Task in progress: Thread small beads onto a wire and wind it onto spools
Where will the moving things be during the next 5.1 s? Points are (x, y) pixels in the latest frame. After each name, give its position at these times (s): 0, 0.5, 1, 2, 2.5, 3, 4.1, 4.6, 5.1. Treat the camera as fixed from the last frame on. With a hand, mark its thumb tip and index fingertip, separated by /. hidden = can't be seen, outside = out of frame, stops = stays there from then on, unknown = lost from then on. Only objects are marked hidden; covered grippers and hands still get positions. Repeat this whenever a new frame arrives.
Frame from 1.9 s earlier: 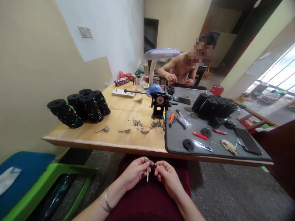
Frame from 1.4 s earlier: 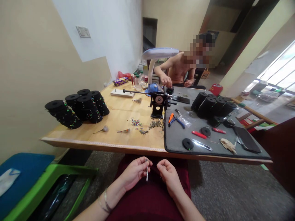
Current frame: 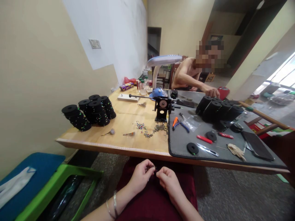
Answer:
left hand: (155, 168)/(154, 169) (155, 168)/(155, 170) (155, 167)/(154, 169) (155, 169)/(155, 171) (155, 170)/(157, 172) (157, 170)/(156, 173) (159, 174)/(157, 174) (156, 173)/(156, 173) (159, 172)/(158, 175)
right hand: (157, 172)/(161, 176) (157, 172)/(161, 175) (157, 172)/(161, 176) (156, 169)/(160, 174) (157, 169)/(158, 171) (158, 168)/(160, 171) (161, 165)/(162, 170) (162, 165)/(163, 169) (159, 166)/(160, 171)

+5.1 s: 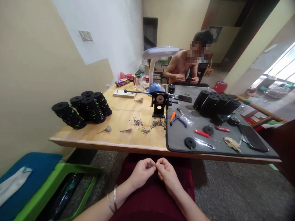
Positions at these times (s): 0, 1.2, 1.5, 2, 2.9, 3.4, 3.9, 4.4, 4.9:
thin line with small beads: (156, 165) (155, 166) (156, 159) hidden hidden (169, 168) (170, 165) hidden hidden
left hand: (157, 167)/(156, 169) (157, 160)/(154, 166) (155, 158)/(154, 163) (138, 138)/(138, 142) (142, 124)/(144, 124) (154, 126)/(153, 126) (142, 125)/(142, 127) (109, 122)/(113, 122) (105, 123)/(111, 119)
right hand: (157, 162)/(158, 166) (158, 163)/(157, 169) (155, 159)/(154, 160) (157, 155)/(160, 161) (165, 156)/(166, 162) (173, 152)/(174, 157) (177, 149)/(178, 154) (168, 152)/(170, 157) unknown

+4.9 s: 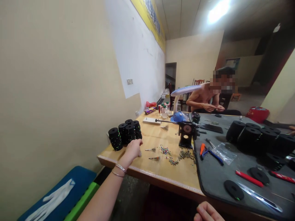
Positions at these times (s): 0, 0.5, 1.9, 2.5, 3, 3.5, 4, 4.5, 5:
gray round-headed wire threader bundle: (139, 157) (139, 157) (184, 208) (178, 203) (178, 203) (180, 206) (184, 212) (185, 213) (185, 210)
left hand: (138, 148)/(143, 145) (141, 161)/(141, 159) (190, 218)/(187, 216) (187, 211)/(182, 214) (187, 209)/(181, 213) (186, 211)/(183, 214) (188, 217)/outside (191, 220)/outside (191, 217)/outside

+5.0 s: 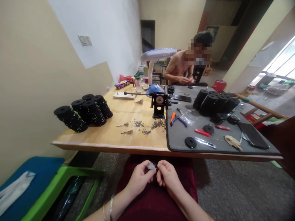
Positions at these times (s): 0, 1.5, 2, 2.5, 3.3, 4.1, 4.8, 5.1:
gray round-headed wire threader bundle: (151, 166) (141, 165) (136, 156) (106, 132) stops
silver thread snips: (206, 143) (206, 143) (206, 143) (206, 143) (206, 143) (182, 158) (164, 165) (189, 148)
thin line with small beads: (157, 168) hidden hidden hidden (166, 166) (163, 170) (161, 173) (156, 168)
left hand: (157, 168)/(154, 172) (152, 168)/(147, 171) (147, 159)/(144, 162) (105, 134)/(106, 133) (164, 162)/(164, 168) (165, 167)/(161, 172) (164, 170)/(160, 174) (164, 170)/(162, 174)
right hand: (157, 161)/(158, 167) (163, 170)/(160, 176) (151, 166)/(156, 171) (156, 159)/(158, 163) (167, 166)/(166, 170) (186, 162)/(183, 159) (168, 165)/(168, 172) (190, 149)/(189, 149)

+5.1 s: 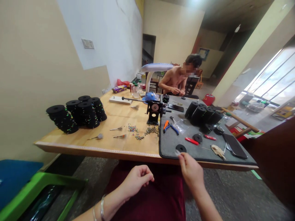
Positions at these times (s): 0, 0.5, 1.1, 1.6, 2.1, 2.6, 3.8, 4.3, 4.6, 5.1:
silver thread snips: (179, 154) (195, 151) stops
thin line with small beads: (146, 173) (139, 164) (131, 155) (124, 154) (124, 151) (128, 152) (138, 154) (150, 162) (153, 163) (154, 162)
left hand: (154, 175)/(152, 179) (155, 173)/(153, 179) (124, 153)/(126, 155) (118, 166)/(123, 163) (123, 164)/(126, 157) (124, 162)/(128, 152) (129, 158)/(133, 151) (149, 161)/(146, 166) stops
right hand: (180, 155)/(179, 156) (174, 153)/(170, 153) (134, 157)/(136, 162) (129, 151)/(128, 155) (127, 150)/(127, 153) (133, 153)/(133, 155) (147, 155)/(146, 157) (158, 156)/(152, 162) (160, 166)/(157, 168) (167, 165)/(165, 168)

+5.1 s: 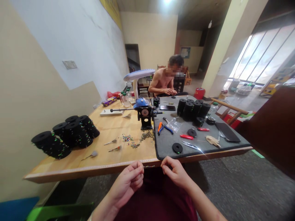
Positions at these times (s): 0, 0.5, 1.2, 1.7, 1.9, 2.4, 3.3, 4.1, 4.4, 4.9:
left hand: (143, 168)/(140, 173) (147, 167)/(145, 172) (146, 164)/(143, 170) (150, 165)/(147, 172) (149, 165)/(147, 172) (145, 165)/(144, 171) stops
right hand: (163, 166)/(163, 170) (158, 171)/(154, 165) (162, 168)/(162, 173) (163, 172)/(159, 165) (157, 171)/(154, 168) (158, 168)/(157, 172) (157, 168)/(155, 173) (154, 169)/(153, 173) (156, 170)/(156, 174) (153, 172)/(152, 166)

